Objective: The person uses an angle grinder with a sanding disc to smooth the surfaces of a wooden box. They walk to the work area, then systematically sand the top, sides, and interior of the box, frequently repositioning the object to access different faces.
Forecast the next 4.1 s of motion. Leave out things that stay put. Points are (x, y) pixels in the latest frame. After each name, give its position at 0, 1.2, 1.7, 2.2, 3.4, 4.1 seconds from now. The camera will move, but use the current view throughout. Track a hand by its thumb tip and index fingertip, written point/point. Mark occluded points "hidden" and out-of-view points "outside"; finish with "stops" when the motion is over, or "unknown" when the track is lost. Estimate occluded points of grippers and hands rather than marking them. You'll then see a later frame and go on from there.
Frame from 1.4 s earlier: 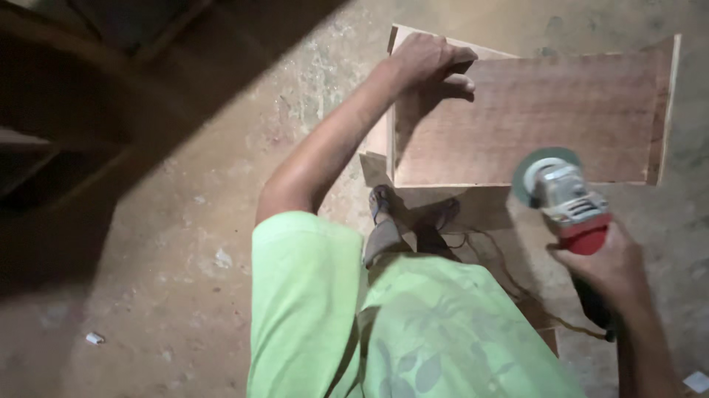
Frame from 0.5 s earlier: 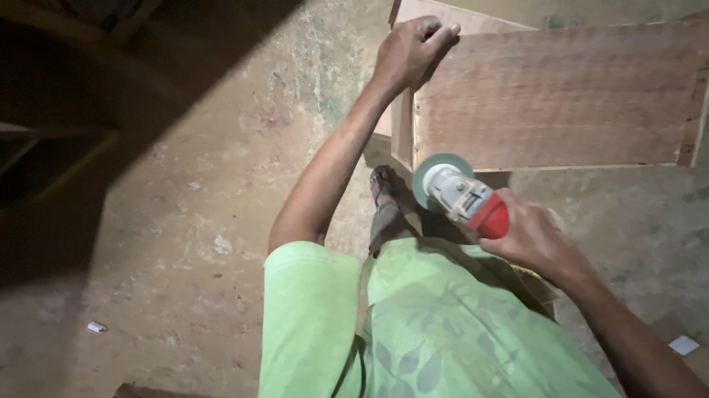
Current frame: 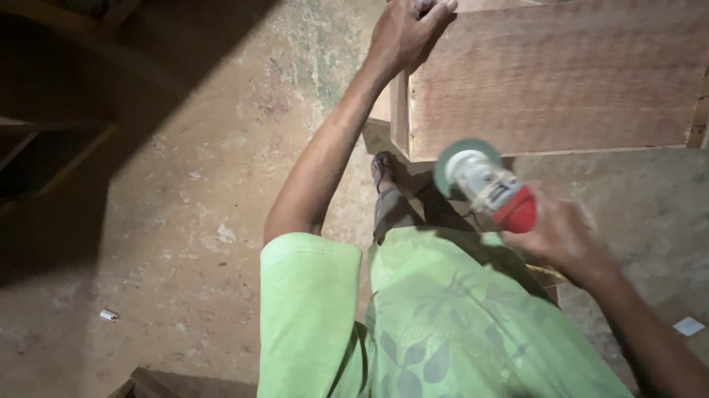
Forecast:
plywood drawer box: (554, 80) (528, 91) (505, 85) (492, 89) (526, 84) (576, 94)
red angle grinder with sanding disc: (501, 197) (624, 207) (583, 204) (632, 197) outside (705, 273)
left hand: (450, 3)/(436, 28) (414, 7)/(407, 31) (398, 11)/(393, 39) (392, 9)/(381, 36) (692, 12)/outside (657, 152)/(655, 80)
right hand: (503, 234)/(521, 192) (613, 242)/(637, 206) (582, 240)/(608, 208) (614, 230)/(644, 197) (686, 279)/(708, 271) (678, 274)/(690, 267)

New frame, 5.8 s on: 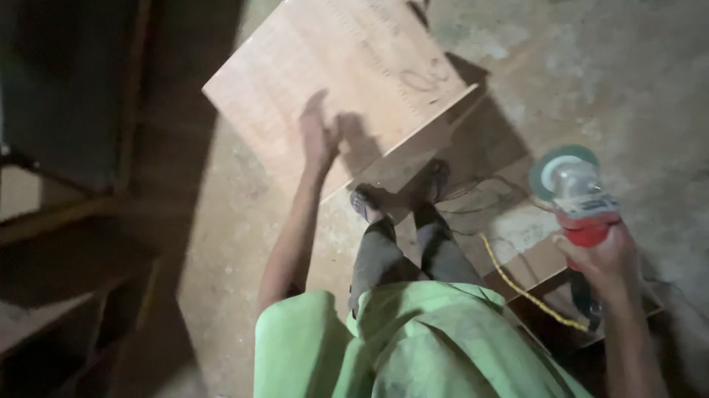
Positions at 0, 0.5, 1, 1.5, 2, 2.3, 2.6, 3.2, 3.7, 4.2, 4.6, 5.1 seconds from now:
plywood drawer box: (343, 88) (372, 118) (362, 127) (367, 124) (370, 122) (371, 119) (372, 121) (370, 117) (358, 113) (337, 105) (336, 91) (335, 90)
red angle grinder with sanding disc: (582, 212) (380, 214) (352, 226) (366, 220) (385, 203) (418, 179) (370, 214) (398, 190) (465, 143) (430, 174) (476, 147) (532, 111)
left hand: (344, 117)/(325, 94) (300, 165)/(277, 146) (304, 165)/(278, 143) (304, 166)/(279, 145) (297, 170)/(277, 149) (296, 170)/(277, 150) (297, 169)/(277, 150) (295, 171)/(276, 153) (288, 175)/(270, 156) (373, 82)/(347, 60) stops
right hand: (559, 238)/(586, 213) (389, 235)/(393, 206) (362, 246)/(366, 220) (370, 240)/(379, 213) (389, 226)/(398, 198) (415, 207)/(428, 179) (377, 234)/(385, 206) (401, 212)/(410, 188) (468, 168)/(482, 140) (442, 191)/(452, 167) (479, 168)/(493, 148) (521, 141)/(542, 117)

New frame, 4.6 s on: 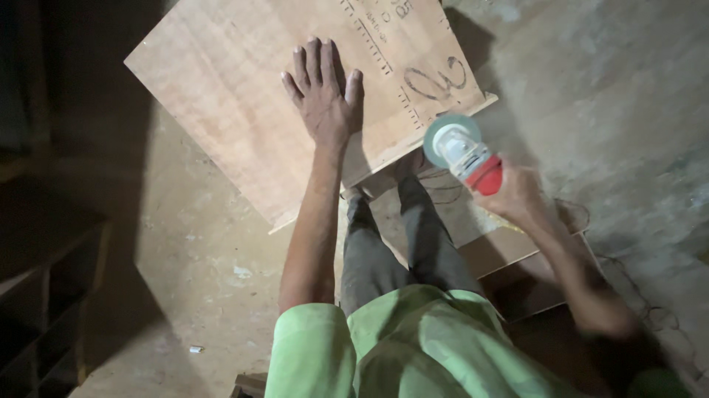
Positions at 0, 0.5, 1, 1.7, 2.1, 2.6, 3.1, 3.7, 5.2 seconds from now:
plywood drawer box: (310, 83) (308, 84) (305, 76) (318, 69) (325, 71) (212, 162) (303, 204) (276, 160) (276, 149)
red angle grinder with sanding disc: (474, 165) (547, 138) (505, 153) (577, 225) (578, 237) (582, 229) (597, 262) (621, 264) (598, 228)
left hand: (357, 75)/(326, 43) (354, 76)/(321, 46) (350, 79)/(318, 49) (467, 106)/(463, 90) (449, 107)/(443, 99) (253, 220)/(255, 204) (223, 178)/(229, 149) (190, 250)/(189, 230) (286, 246)/(276, 237)
right hand: (474, 192)/(492, 168) (528, 174)/(556, 145) (504, 183)/(523, 159) (556, 245)/(572, 233) (556, 254)/(573, 249) (553, 254)/(573, 248) (559, 277)/(586, 266) (581, 282)/(605, 274) (561, 252)/(587, 236)

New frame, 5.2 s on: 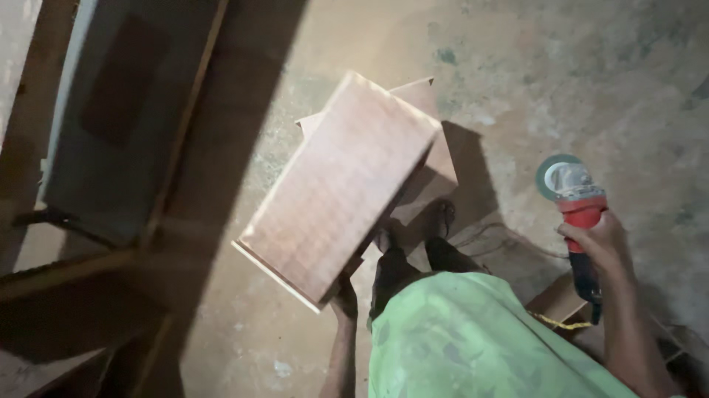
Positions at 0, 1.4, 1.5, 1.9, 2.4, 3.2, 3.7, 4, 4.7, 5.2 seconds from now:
plywood drawer box: (338, 190) (206, 378) (219, 367) (356, 158) (390, 164) stops
red angle grinder with sanding disc: (579, 205) (323, 266) (331, 270) (465, 184) (420, 223) (410, 236) (426, 220) (403, 235) (417, 219) (406, 241)
left hand: (343, 268)/(336, 261) (328, 234)/(334, 241) (326, 230)/(330, 237) (321, 203)/(317, 209) (326, 194)/(316, 196) (326, 188)/(323, 195) (325, 190)/(320, 195) (325, 188)/(323, 197) (325, 192)/(319, 195) (324, 192)/(314, 195)
right hand: (561, 228)/(578, 217) (345, 277)/(338, 259) (353, 279)/(345, 260) (459, 205)/(471, 184) (429, 237)/(428, 215) (422, 248)/(418, 226) (431, 235)/(433, 214) (412, 248)/(410, 228) (423, 234)/(425, 213) (415, 250)/(414, 234)

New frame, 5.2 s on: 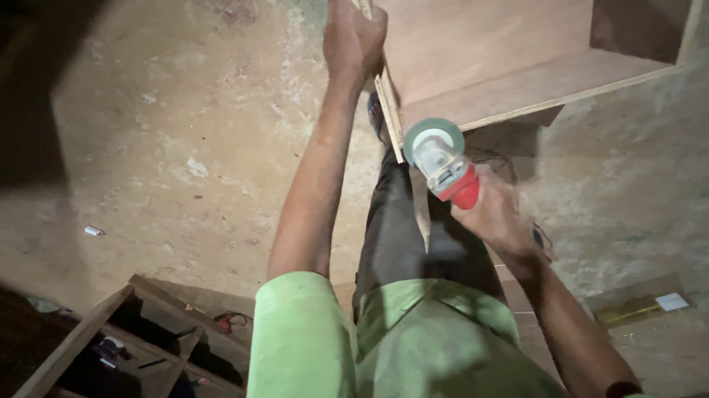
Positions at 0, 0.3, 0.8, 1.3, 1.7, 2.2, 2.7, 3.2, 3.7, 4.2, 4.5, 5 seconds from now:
plywood drawer box: (510, 46) (491, 44) (468, 21) outside outside outside outside outside outside outside (453, 24) (497, 61)
red angle grinder with sanding disc: (451, 177) (491, 167) (569, 161) (563, 157) (684, 136) (573, 150) (682, 141) (637, 143) (591, 153) outside (604, 177) (455, 182)
left hand: (376, 9)/outside (366, 15)/outside (357, 13)/outside (345, 21)/outside (338, 20)/outside (335, 22)/outside (334, 25)/outside (331, 25)/outside (330, 24)/outside (341, 20)/outside (342, 16)/(334, 31) outside
right hand: (456, 197)/(470, 176) (484, 191)/(510, 168) (550, 186)/(585, 165) (552, 185)/(583, 161) (646, 164)/(689, 144) (569, 182)/(595, 156) (646, 172)/(688, 146) (618, 178)/(652, 149) (585, 184)/(617, 153) (676, 168)/outside (579, 202)/(623, 183) (447, 197)/(466, 169)

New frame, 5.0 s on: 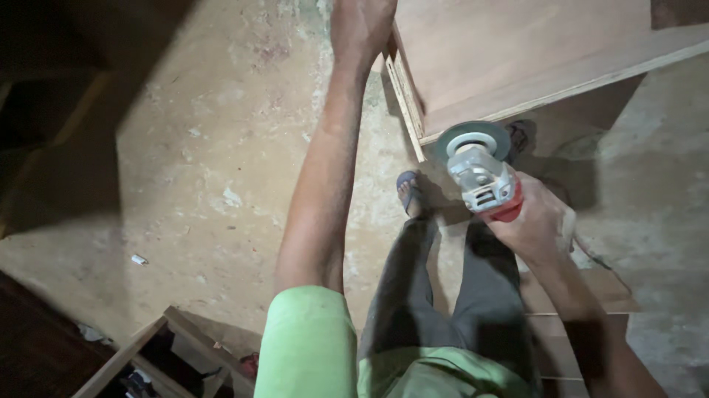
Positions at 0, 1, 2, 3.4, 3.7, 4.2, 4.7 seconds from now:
plywood drawer box: (532, 50) (492, 6) outside (537, 45) (543, 38) (468, 18) outside
red angle grinder with sanding disc: (487, 188) (653, 141) outside (475, 204) (545, 182) (664, 155) outside
left hand: outside outside (555, 145)/(557, 140) (398, 86)/(395, 90) (387, 95)/(390, 94) (365, 111)/(378, 96) (356, 114)/(365, 103)
right hand: (479, 208)/(500, 172) (620, 167)/(682, 135) (694, 242)/outside (479, 238)/(499, 201) (538, 221)/(569, 182) (650, 194)/(687, 161) outside

